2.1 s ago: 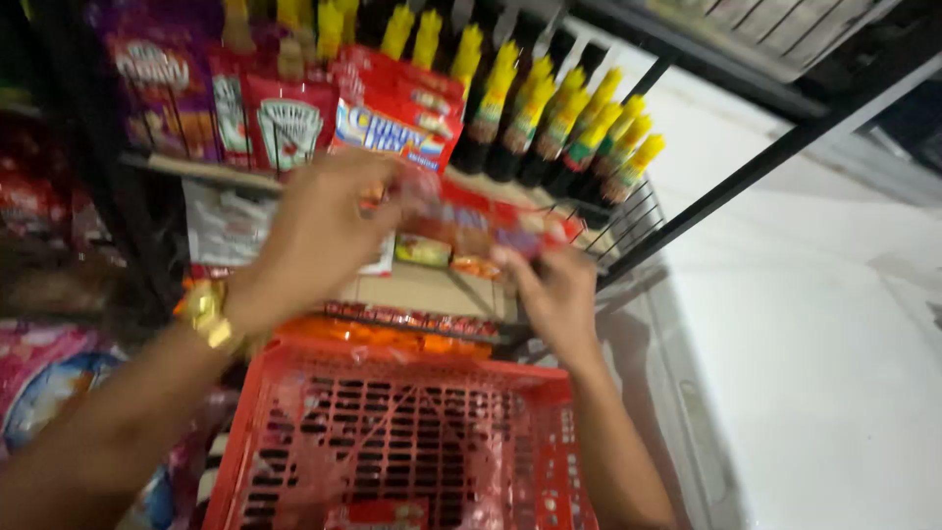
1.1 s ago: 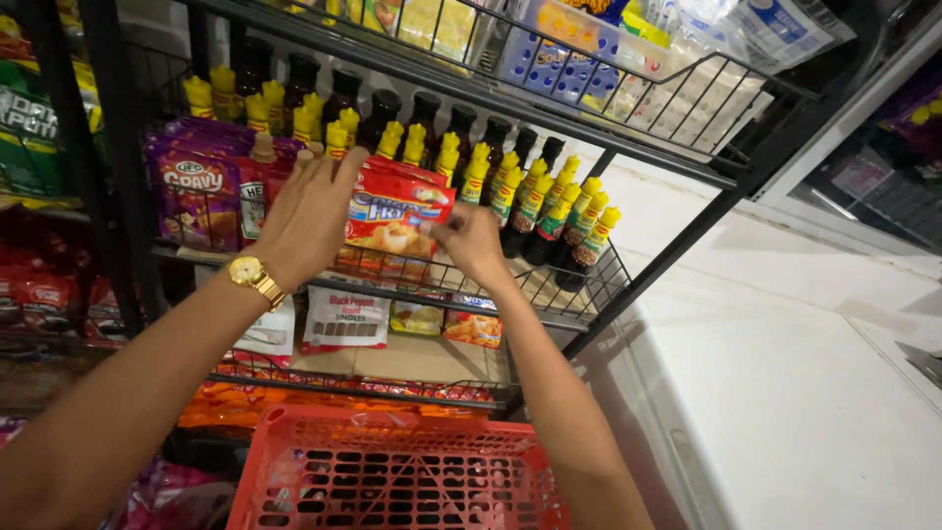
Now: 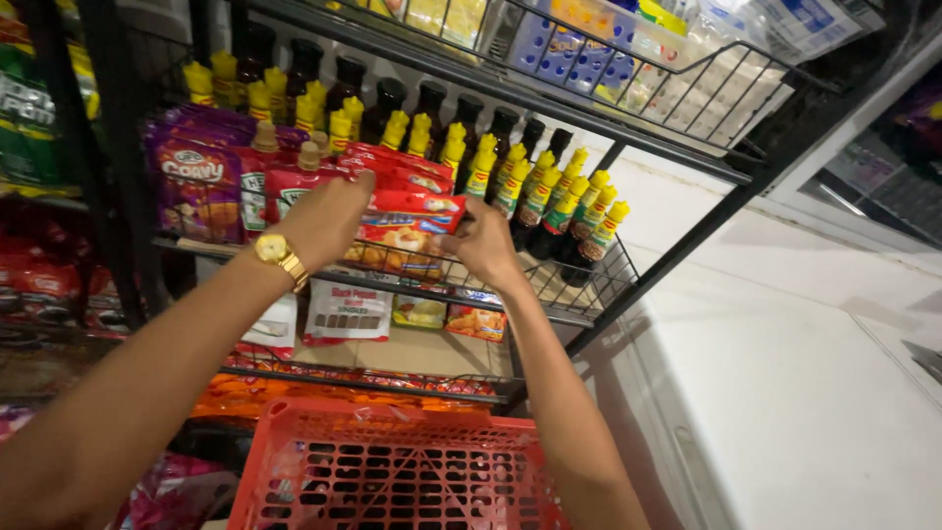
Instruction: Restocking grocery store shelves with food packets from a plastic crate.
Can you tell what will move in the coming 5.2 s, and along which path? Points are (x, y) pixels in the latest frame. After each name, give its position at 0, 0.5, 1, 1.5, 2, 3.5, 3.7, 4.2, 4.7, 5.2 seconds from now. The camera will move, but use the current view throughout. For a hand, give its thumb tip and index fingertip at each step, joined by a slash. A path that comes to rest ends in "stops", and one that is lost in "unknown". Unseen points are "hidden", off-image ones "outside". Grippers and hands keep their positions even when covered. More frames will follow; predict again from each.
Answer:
large red Crispy Fry packet: (400, 233) (391, 232) (389, 235) (384, 230) (373, 254) stops
large red Crispy Fry packet: outside outside outside outside outside outside outside outside outside (405, 527)
left hand: (348, 210)/(359, 191) (358, 194)/(365, 183) (374, 269)/(366, 248) (342, 272)/(368, 226) (391, 326)/(392, 278) outside outside outside outside (401, 521)/(397, 516)
right hand: (436, 237)/(441, 214) (420, 238)/(430, 207) (414, 233)/(425, 218) (430, 204)/(439, 196) (443, 278)/(444, 263) outside outside outside outside (450, 529)/(442, 517)

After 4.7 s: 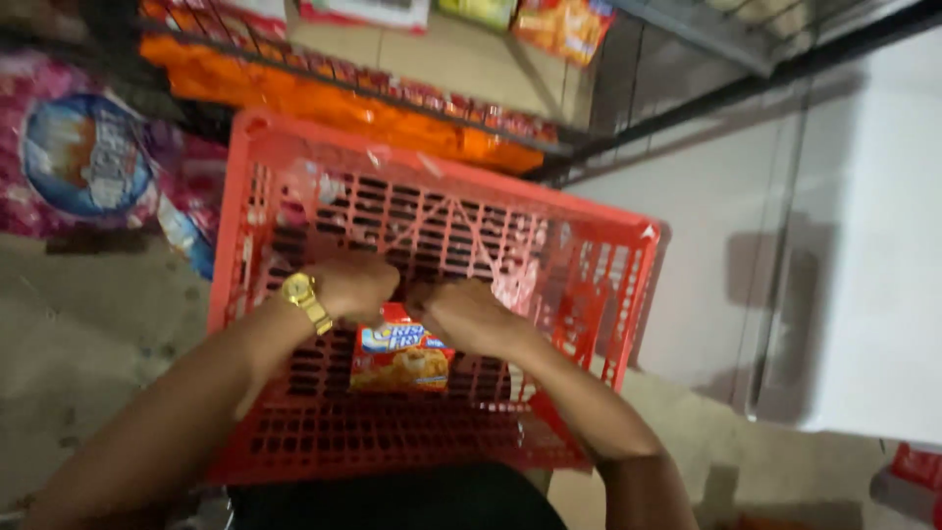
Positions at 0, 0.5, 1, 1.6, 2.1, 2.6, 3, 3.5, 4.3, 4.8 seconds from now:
large red Crispy Fry packet: (402, 352) (422, 257) outside hidden hidden hidden hidden outside outside outside
left hand: (370, 322)/(367, 300) (416, 237)/(412, 229) outside unknown
right hand: (424, 318)/(424, 313) (475, 250)/(468, 235) outside outside outside outside outside outside outside outside

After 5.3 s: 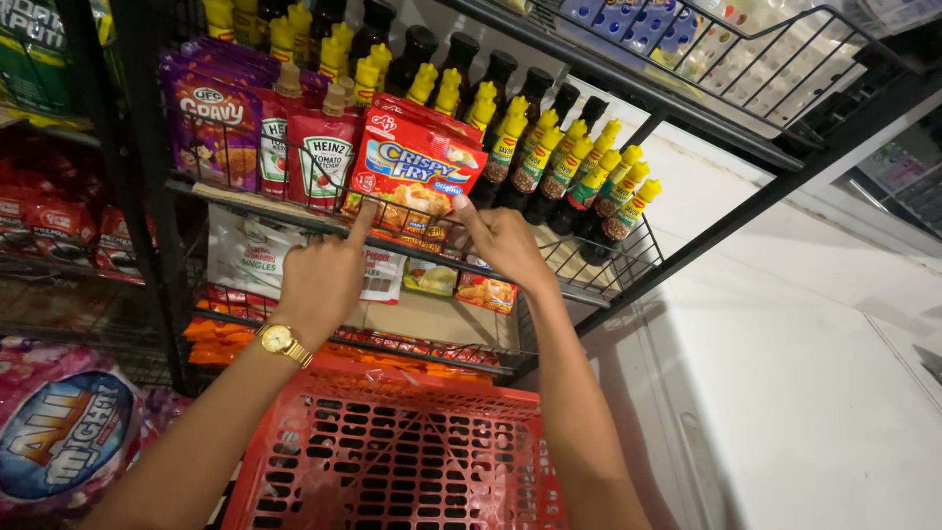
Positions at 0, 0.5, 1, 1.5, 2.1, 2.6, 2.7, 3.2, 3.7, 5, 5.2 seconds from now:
large red Crispy Fry packet: (412, 178) (415, 184) (419, 179) (438, 174) (440, 176) (433, 175) (430, 181) (423, 248) stops
left hand: (349, 260)/(365, 200) (340, 224)/(341, 205) (365, 219)/(355, 205) (420, 175)/(428, 127) (432, 195)/(425, 139) (428, 227)/(414, 171) (423, 235)/(414, 179) (446, 328)/(452, 307) (449, 387)/(433, 394) (452, 310)/(443, 314) (466, 322)/(465, 311)
right hand: (458, 203)/(456, 234) (457, 210)/(461, 222) (450, 198)/(457, 221) (466, 184)/(494, 139) (465, 181)/(487, 150) (466, 181)/(486, 154) (466, 184)/(482, 160) (469, 334)/(464, 323) (462, 377)/(463, 378) (537, 300)/(527, 294) (497, 311)/(512, 315)

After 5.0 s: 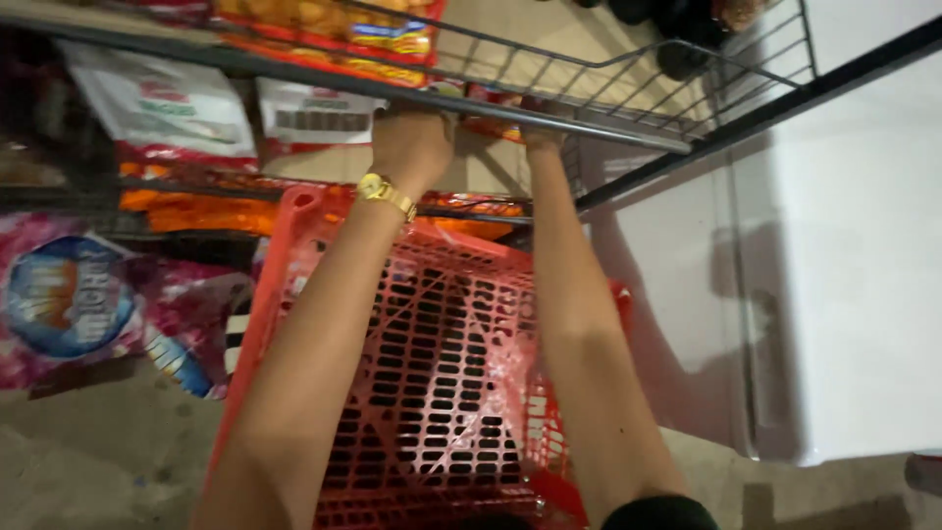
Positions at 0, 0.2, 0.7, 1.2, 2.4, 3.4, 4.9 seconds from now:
small red Crispy Fry packet: (496, 113) (497, 119) (506, 132) (500, 176) outside outside outside
left hand: (442, 126)/(431, 132) (464, 142)/(461, 123) (462, 135)/(460, 119) (461, 221)/(458, 207) outside outside outside
right hand: (563, 93)/(548, 86) (507, 111)/(527, 116) (521, 118)/(530, 110) (528, 159)/(516, 179) outside outside outside

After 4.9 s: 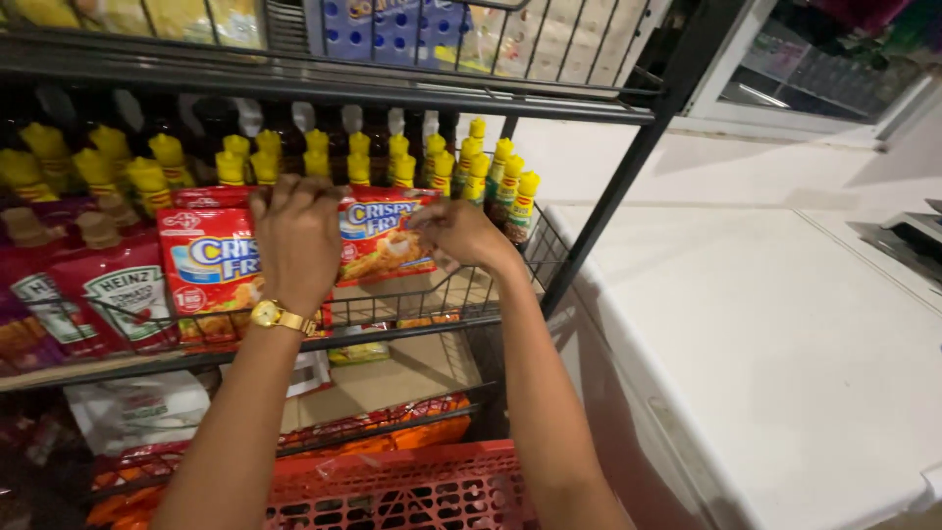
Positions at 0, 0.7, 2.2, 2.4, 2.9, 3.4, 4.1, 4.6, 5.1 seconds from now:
left hand: (331, 202)/(338, 198) (335, 209)/(338, 189) (330, 216)/(334, 212) (328, 220)/(333, 211) (328, 216)/(329, 211) (324, 209)/(322, 204) (382, 279)/(373, 248) (414, 365)/(413, 357) (425, 366)/(418, 377)
right hand: (423, 228)/(412, 226) (410, 246)/(401, 236) (413, 247)/(426, 255) (415, 250)/(415, 246) (413, 248)/(428, 254) (419, 254)/(424, 264) (415, 256)/(414, 253) (444, 345)/(445, 341) (462, 352)/(469, 343)

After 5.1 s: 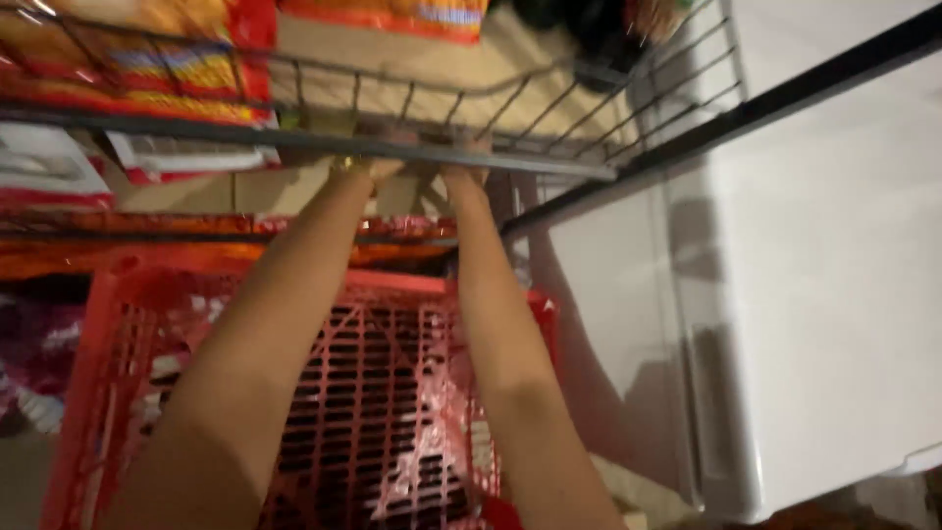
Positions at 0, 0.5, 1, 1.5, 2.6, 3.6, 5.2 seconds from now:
small red Crispy Fry packet: (437, 108) (443, 124) (424, 143) (410, 163) outside outside outside
left hand: (409, 143)/(399, 153) (417, 127)/(404, 141) (408, 153)/(408, 155) (366, 167)/(370, 139) unknown
right hand: (458, 140)/(469, 130) (471, 129)/(471, 121) (472, 132)/(459, 132) (435, 169)/(445, 154) outside outside outside

